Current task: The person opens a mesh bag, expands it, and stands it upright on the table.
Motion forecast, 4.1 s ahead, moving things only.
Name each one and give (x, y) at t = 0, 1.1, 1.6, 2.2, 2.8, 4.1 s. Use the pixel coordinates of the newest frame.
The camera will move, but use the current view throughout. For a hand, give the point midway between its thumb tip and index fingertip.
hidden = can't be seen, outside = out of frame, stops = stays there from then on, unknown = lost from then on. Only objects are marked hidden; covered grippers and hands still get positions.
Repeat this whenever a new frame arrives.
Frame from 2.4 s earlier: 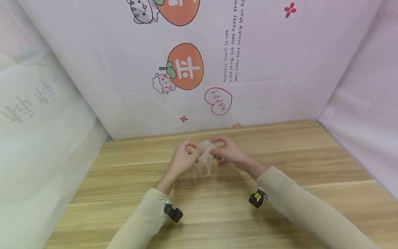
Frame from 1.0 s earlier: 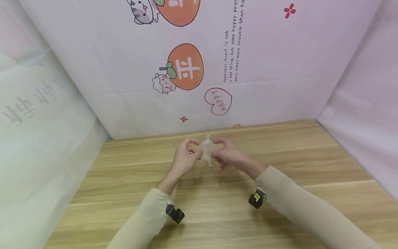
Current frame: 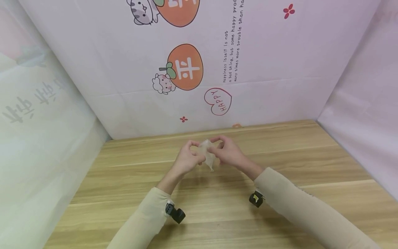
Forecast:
translucent white mesh drawstring bag: (208, 154) (210, 164) (211, 164) (211, 162) (208, 162) (205, 154)
left hand: (206, 153) (207, 147) (204, 150) (208, 149) (204, 149) (200, 144)

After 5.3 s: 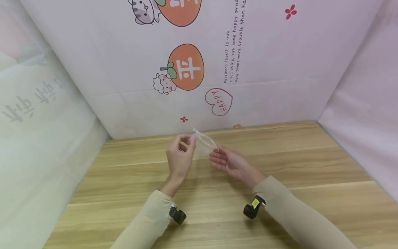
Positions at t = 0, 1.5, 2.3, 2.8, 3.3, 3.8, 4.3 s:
translucent white mesh drawstring bag: (203, 145) (210, 144) (211, 149) (207, 155) (210, 161) stops
left hand: (197, 138) (192, 139) (204, 136) (203, 147) (205, 153) (206, 154) (206, 160)
right hand: (220, 148) (225, 132) (225, 138) (225, 147) (228, 154) (228, 154) (228, 157)

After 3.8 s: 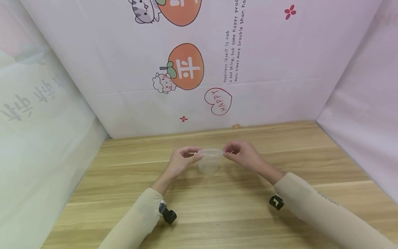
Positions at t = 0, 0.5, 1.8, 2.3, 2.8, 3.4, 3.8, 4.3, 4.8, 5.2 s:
translucent white mesh drawstring bag: (210, 160) (210, 163) (209, 160) (212, 160) (211, 162) (214, 170) (215, 161) (211, 147) stops
left hand: (206, 153) (206, 159) (207, 157) (209, 159) (206, 162) (205, 168) (207, 159) (212, 160) stops
right hand: (228, 154) (227, 157) (223, 153) (223, 151) (225, 157) (226, 166) (225, 154) (227, 143) stops

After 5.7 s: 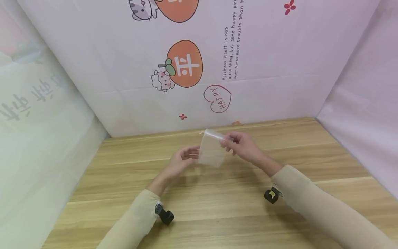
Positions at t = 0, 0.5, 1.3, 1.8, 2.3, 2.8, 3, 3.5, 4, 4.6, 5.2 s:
translucent white mesh drawstring bag: (212, 148) (212, 156) (212, 160) (214, 167) (215, 166) (212, 152) (211, 149) stops
left hand: (203, 154) (206, 146) (207, 153) (208, 163) (210, 164) (210, 165) (209, 163) (206, 161) (207, 161) (211, 162) (205, 158)
right hand: (225, 143) (223, 150) (223, 155) (224, 163) (224, 163) (227, 150) (226, 148) stops

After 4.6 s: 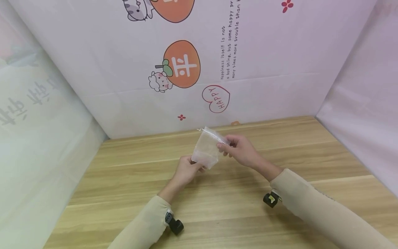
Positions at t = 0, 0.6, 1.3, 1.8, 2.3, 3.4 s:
translucent white mesh drawstring bag: (207, 148) (209, 147) (209, 147) (212, 152) (212, 158) (213, 165)
left hand: (210, 163) (204, 159) (205, 160) (205, 142) (206, 147) (207, 158)
right hand: (223, 148) (225, 147) (224, 146) (225, 148) (225, 151) (225, 160)

